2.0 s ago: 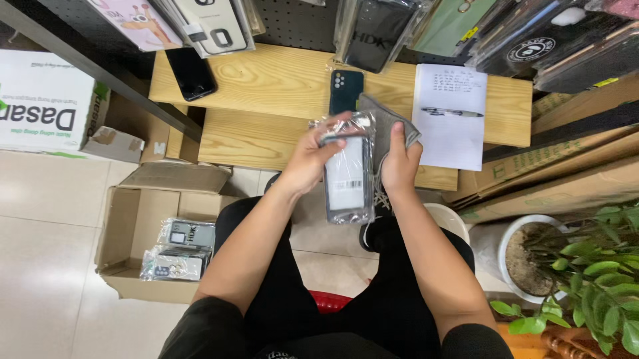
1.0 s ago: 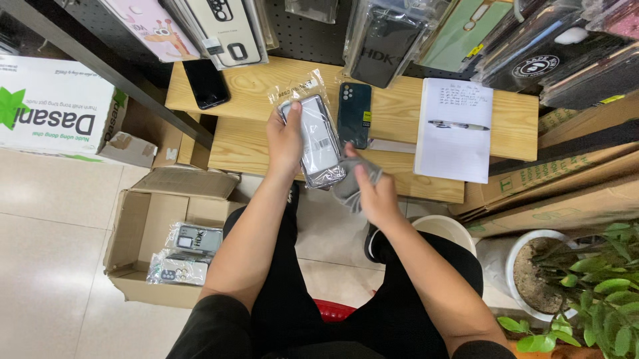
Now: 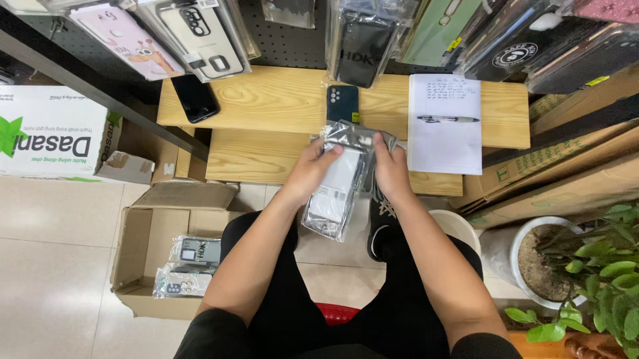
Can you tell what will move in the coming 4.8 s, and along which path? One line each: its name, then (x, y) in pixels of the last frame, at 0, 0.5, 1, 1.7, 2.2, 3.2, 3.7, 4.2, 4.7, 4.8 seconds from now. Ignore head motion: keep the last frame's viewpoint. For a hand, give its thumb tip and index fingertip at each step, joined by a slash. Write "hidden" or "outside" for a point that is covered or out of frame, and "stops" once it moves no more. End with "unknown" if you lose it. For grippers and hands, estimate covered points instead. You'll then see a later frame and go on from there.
gray cleaning cloth: (367, 145) (357, 175) (331, 182) (385, 144) (442, 134) (433, 138) (417, 142) (416, 153) (400, 198) (406, 221)
dark gray phone case in plastic sleeve: (334, 185) (315, 146) (308, 140) (364, 201) (349, 149) (342, 117) stops
lavender-blue phone case in plastic sleeve: hidden hidden hidden (324, 167) (324, 167) (324, 167) (324, 167) (324, 167) (314, 163) (310, 157)
left hand: (346, 147)/(346, 149) (299, 124)/(312, 124) (275, 117)/(302, 101) (374, 174)/(384, 159) (340, 155)/(328, 126) (257, 107)/(229, 87) (234, 126)/(188, 104) (229, 122)/(185, 102) (331, 181)/(306, 165) (331, 184)/(306, 163)
right hand: (378, 136)/(370, 143) (357, 156)/(363, 162) (304, 226)/(300, 188) (387, 146)/(386, 116) (477, 102)/(452, 110) (463, 104)/(443, 113) (441, 107)/(426, 118) (437, 119)/(422, 129) (440, 181)/(422, 174) (448, 203)/(425, 198)

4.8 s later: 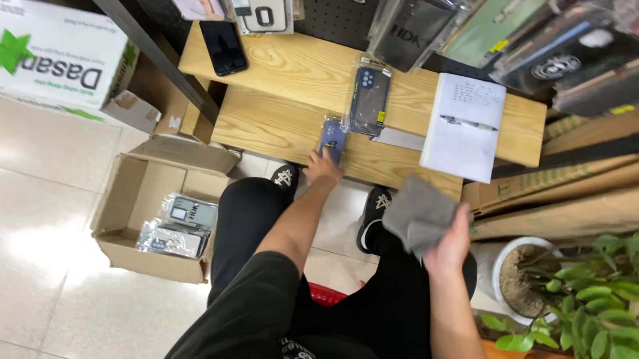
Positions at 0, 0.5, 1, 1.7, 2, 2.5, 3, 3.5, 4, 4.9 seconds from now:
gray cleaning cloth: (419, 215) (425, 204) (423, 200) (395, 254) (397, 268) (391, 274) (357, 289) (378, 305) (367, 280) (369, 302)
lavender-blue phone case in plastic sleeve: (332, 143) (338, 145) (351, 174) (318, 253) (352, 272) (368, 316) (354, 275) (332, 267) (348, 317) (307, 250)
left hand: (346, 173)/(324, 150) (344, 173)/(331, 149) (368, 205)/(331, 181) (318, 260)/(305, 234) (339, 274)/(335, 256) (360, 319)/(372, 266) (326, 261)/(343, 236) (319, 247)/(322, 211) (332, 269)/(363, 255) (285, 225)/(304, 204)
right hand: (464, 203)/(441, 197) (468, 189)/(444, 185) (458, 189)/(436, 183) (415, 252)/(401, 238) (420, 278)/(411, 261) (350, 296)/(367, 267) (317, 326)/(320, 296) (405, 301)/(394, 285) (327, 318)/(335, 277) (407, 305)/(376, 283)

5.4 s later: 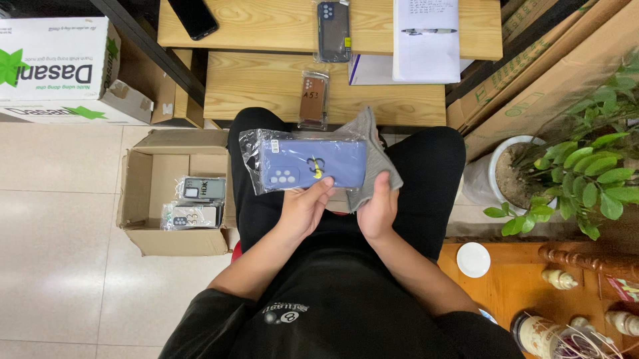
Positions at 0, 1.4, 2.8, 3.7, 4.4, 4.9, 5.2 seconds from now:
gray cleaning cloth: (373, 160) (373, 158) (342, 194) (364, 162) (338, 160) (376, 149) (336, 152)
lavender-blue phone case in plastic sleeve: (312, 165) (312, 167) (303, 156) (319, 161) (330, 187) (316, 169) (317, 176)
left hand: (335, 181)/(328, 160) (323, 194)/(317, 172) (310, 160)/(302, 145) (301, 161)/(310, 140) (324, 178)/(340, 159) (307, 164)/(316, 144) (314, 157)/(330, 146)
right hand: (388, 176)/(375, 160) (394, 169)/(378, 152) (347, 217)/(337, 187) (368, 190)/(357, 154) (327, 177)/(322, 143) (401, 130)/(376, 111) (327, 203)/(314, 158)

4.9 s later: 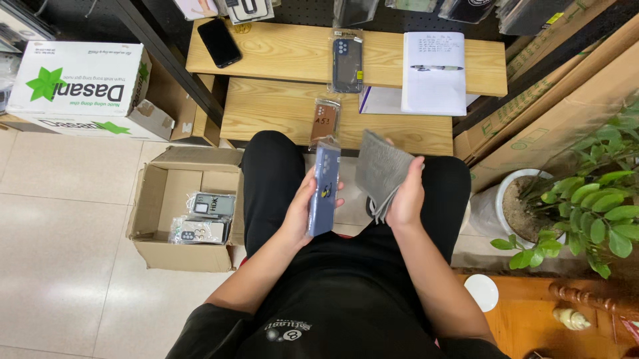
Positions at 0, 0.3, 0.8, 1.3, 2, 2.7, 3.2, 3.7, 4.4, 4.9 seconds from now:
gray cleaning cloth: (382, 173) (344, 173) (347, 220) (322, 193) (360, 156) (349, 164) (364, 174) (327, 174) (379, 180) (381, 193)
lavender-blue phone case in plastic sleeve: (324, 189) (325, 196) (301, 149) (317, 155) (328, 190) (342, 208) (333, 197) (333, 211) (338, 218) (334, 222)
left hand: (316, 183)/(325, 165) (323, 177)/(338, 168) (286, 139)/(301, 135) (307, 155)/(305, 131) (322, 180)/(319, 152) (337, 194)/(340, 164) (342, 186)/(340, 159) (350, 201)/(354, 171) (347, 211)/(349, 170) (340, 213)/(337, 169)
right hand: (407, 156)/(384, 137) (333, 221)/(323, 178) (380, 212)/(357, 215) (321, 226)/(310, 195) (384, 155)/(368, 146) (356, 189)/(341, 158) (393, 183)/(379, 178) (330, 215)/(318, 176) (403, 210)/(377, 167) (404, 196)/(386, 197)

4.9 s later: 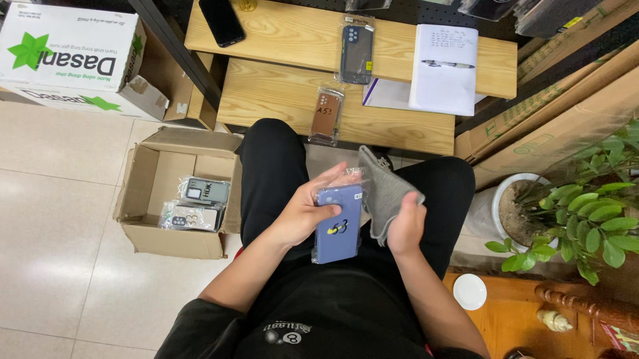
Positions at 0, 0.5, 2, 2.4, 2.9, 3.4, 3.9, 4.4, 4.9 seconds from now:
gray cleaning cloth: (385, 193) (397, 193) (361, 205) (387, 205) (360, 203) (394, 208) (350, 209) (381, 196) (350, 213)
lavender-blue phone case in plastic sleeve: (338, 222) (336, 226) (334, 239) (330, 230) (340, 247) (337, 244) (335, 250) (344, 243) (340, 257)
left hand: (345, 214)/(345, 167) (345, 217)/(348, 180) (342, 230)/(346, 196) (337, 221)/(339, 177) (345, 239)/(354, 210) (342, 241)/(353, 191) (349, 241)/(360, 226) (349, 226)/(355, 191) (349, 241)/(365, 226)
right hand: (410, 198)/(390, 197) (395, 205)/(390, 189) (362, 225)/(352, 206) (404, 215)/(393, 209) (358, 231)/(350, 205) (420, 226)/(405, 217) (342, 248)/(331, 210) (371, 245)/(365, 202) (332, 258)/(324, 221)

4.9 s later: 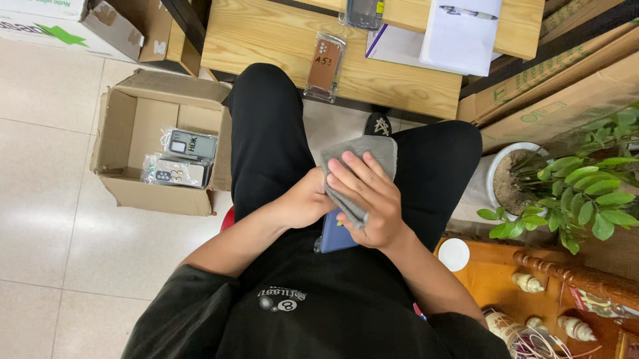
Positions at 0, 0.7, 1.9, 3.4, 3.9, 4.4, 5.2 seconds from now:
gray cleaning cloth: (357, 174) (384, 182) (359, 189) (348, 173) (370, 152) (390, 121) (357, 148)
lavender-blue phone case in plastic sleeve: (339, 219) (345, 212) (329, 150) (348, 111) (368, 118) (356, 169) (354, 141)
left hand: (350, 203)/(368, 188) (344, 211)/(363, 157) (323, 133)/(328, 127) (310, 110)/(361, 105) (341, 145)/(356, 112) (336, 194)/(344, 126) (318, 143)/(350, 126)
right hand: (335, 221)/(327, 181) (402, 181)/(383, 179) (356, 208)/(351, 178) (324, 229)/(316, 183) (335, 195)/(348, 151) (395, 141)/(384, 103) (322, 177)/(332, 137)

